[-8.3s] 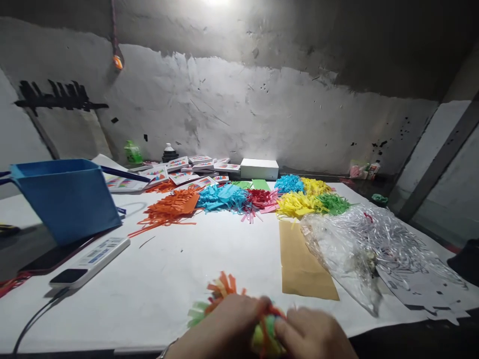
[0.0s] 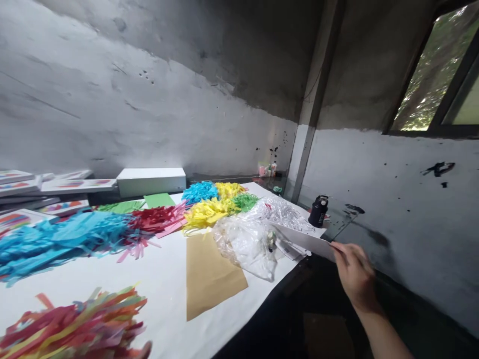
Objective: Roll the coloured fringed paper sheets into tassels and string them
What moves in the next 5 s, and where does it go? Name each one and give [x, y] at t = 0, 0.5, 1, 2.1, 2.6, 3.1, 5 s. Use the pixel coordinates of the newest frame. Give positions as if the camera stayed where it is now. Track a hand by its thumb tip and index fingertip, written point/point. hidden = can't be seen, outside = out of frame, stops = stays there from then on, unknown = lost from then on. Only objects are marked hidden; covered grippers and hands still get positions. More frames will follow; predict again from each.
flat white packaging box with hang tab: [305, 242] outside outside outside outside outside outside
right hand: [335, 251]/[330, 247] [303, 321]/[294, 288] unknown

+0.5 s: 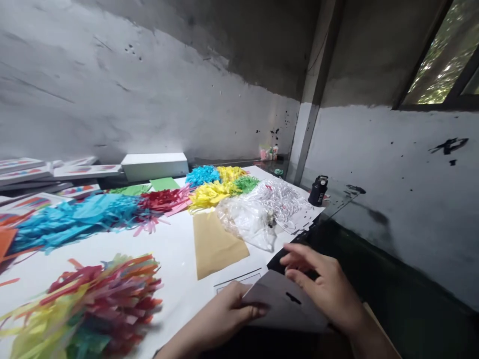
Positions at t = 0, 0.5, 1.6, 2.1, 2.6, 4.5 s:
flat white packaging box with hang tab: [284, 304] [277, 299] [259, 311] [272, 307] [252, 317] [198, 330]
left hand: [268, 310]/[266, 322] [249, 295]/[258, 284] [253, 297]/[259, 296] [260, 286]/[259, 276] [237, 295]/[246, 289] [166, 353]/[181, 346]

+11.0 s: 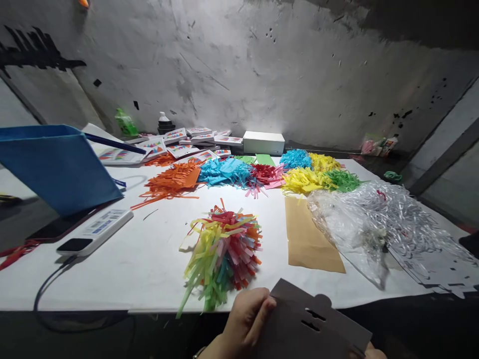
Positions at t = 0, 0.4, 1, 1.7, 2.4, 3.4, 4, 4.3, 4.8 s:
flat white packaging box with hang tab: [311, 331] [297, 347] [294, 354] outside outside outside outside outside outside
left hand: [271, 303]/[266, 323] [266, 311]/[279, 304] [275, 316]/[292, 316] [288, 310]/[297, 298] [290, 298]/[298, 292] [294, 298]/[301, 293] [296, 302]/[304, 296] [300, 312]/[307, 309] [301, 305]/[302, 324]

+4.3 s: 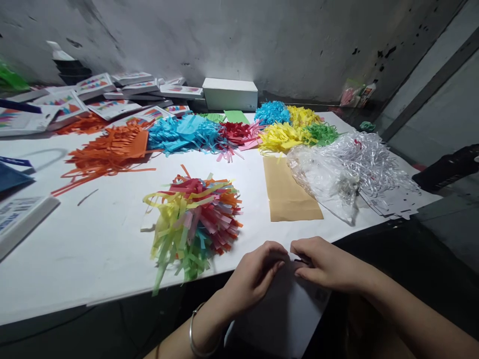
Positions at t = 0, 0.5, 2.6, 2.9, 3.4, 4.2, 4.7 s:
flat white packaging box with hang tab: [278, 314] [282, 310] [265, 265] [270, 267] [267, 270] [254, 270] [255, 274]
glossy tan sticker sheet: [290, 191] [290, 191] [289, 217] [292, 220] [291, 227] [291, 214] [293, 212]
left hand: [281, 263]/[288, 259] [281, 259]/[283, 273] [256, 250]/[262, 248] [263, 251]/[269, 250] [265, 250]/[271, 248] [253, 248]/[261, 256] [263, 262]/[267, 260]
right hand: [301, 272]/[304, 268] [301, 278]/[318, 294] [314, 256]/[311, 249] [317, 260]/[319, 250] [319, 258]/[319, 248] [282, 244]/[276, 238] [279, 254]/[273, 245]

